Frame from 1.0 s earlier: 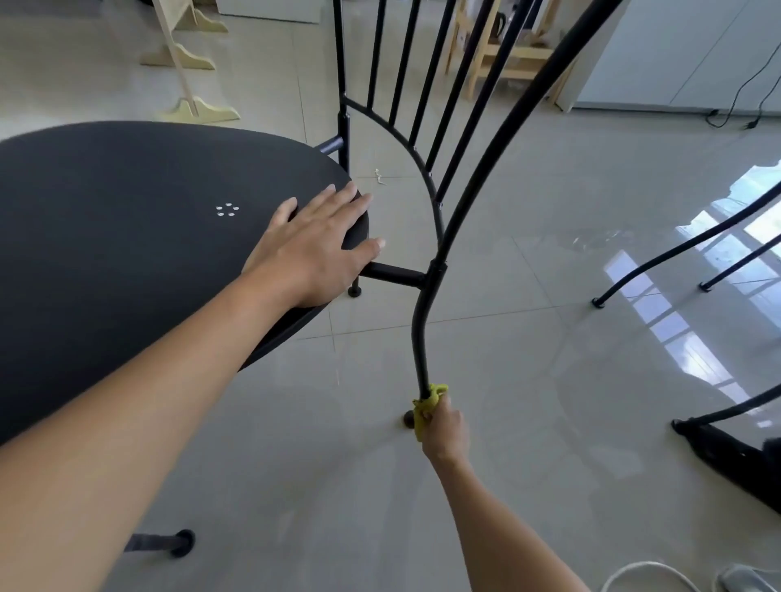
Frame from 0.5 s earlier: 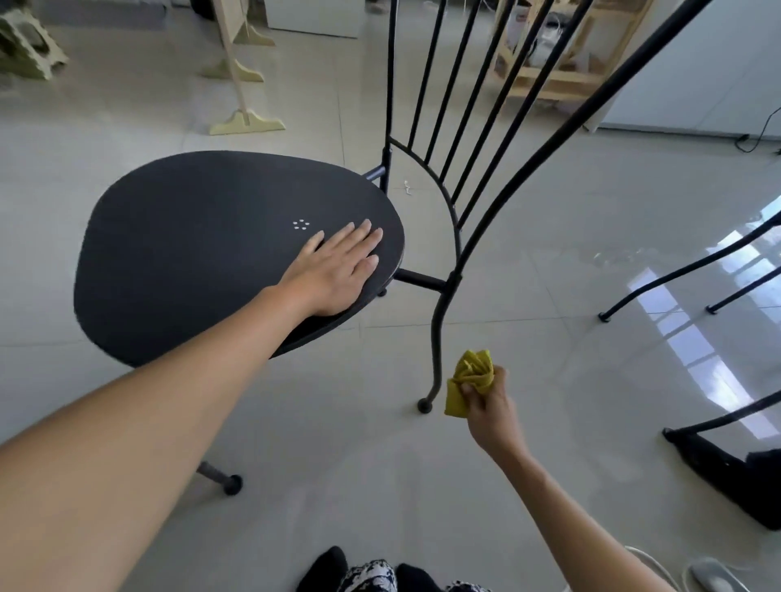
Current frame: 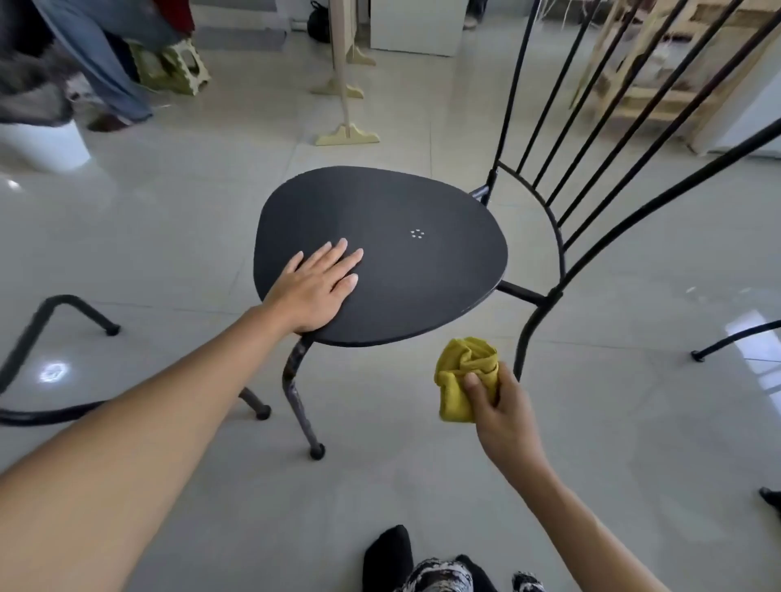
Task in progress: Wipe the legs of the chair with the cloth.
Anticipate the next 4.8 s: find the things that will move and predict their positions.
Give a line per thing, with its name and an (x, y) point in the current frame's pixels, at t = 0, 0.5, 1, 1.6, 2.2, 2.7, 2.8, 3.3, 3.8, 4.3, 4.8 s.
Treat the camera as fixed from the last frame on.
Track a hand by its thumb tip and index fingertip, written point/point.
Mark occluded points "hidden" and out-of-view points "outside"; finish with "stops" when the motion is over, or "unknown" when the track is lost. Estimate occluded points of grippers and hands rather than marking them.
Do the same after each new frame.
yellow cloth: (465, 377) (298, 371) (285, 363) (280, 360) (276, 404) (298, 441) (301, 445) (297, 439) (284, 366) (284, 365) (283, 409)
left hand: (351, 274)/(359, 248) (328, 267)/(339, 242) (327, 266)/(340, 241) (327, 262)/(344, 241) stops
right hand: (465, 373)/(463, 372) (305, 359)/(301, 362) (298, 335)/(278, 349) (292, 331)/(296, 334) (277, 401)/(271, 385) (299, 440)/(294, 435) (303, 445)/(298, 440) (300, 431)/(296, 425) (292, 342)/(284, 350) (282, 360)/(279, 352) (280, 409)/(286, 402)

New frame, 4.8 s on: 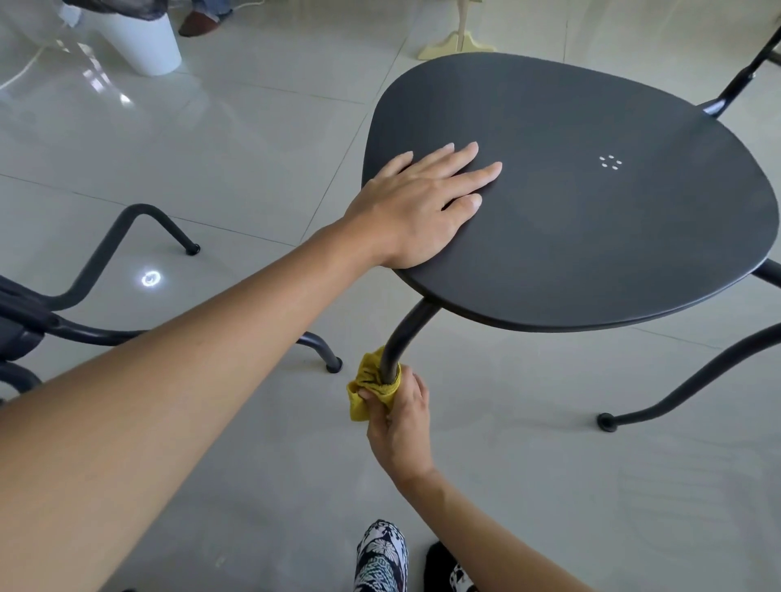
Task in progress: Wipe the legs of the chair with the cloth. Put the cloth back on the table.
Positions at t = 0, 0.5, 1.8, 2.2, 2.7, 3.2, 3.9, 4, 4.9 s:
yellow cloth: (371, 383) (376, 409) (496, 413) hidden hidden hidden hidden hidden hidden
left hand: (471, 188)/(498, 158) (471, 188)/(497, 161) (474, 227)/(489, 200) unknown
right hand: (367, 382)/(375, 375) (368, 415)/(375, 404) (510, 425)/(511, 397) unknown

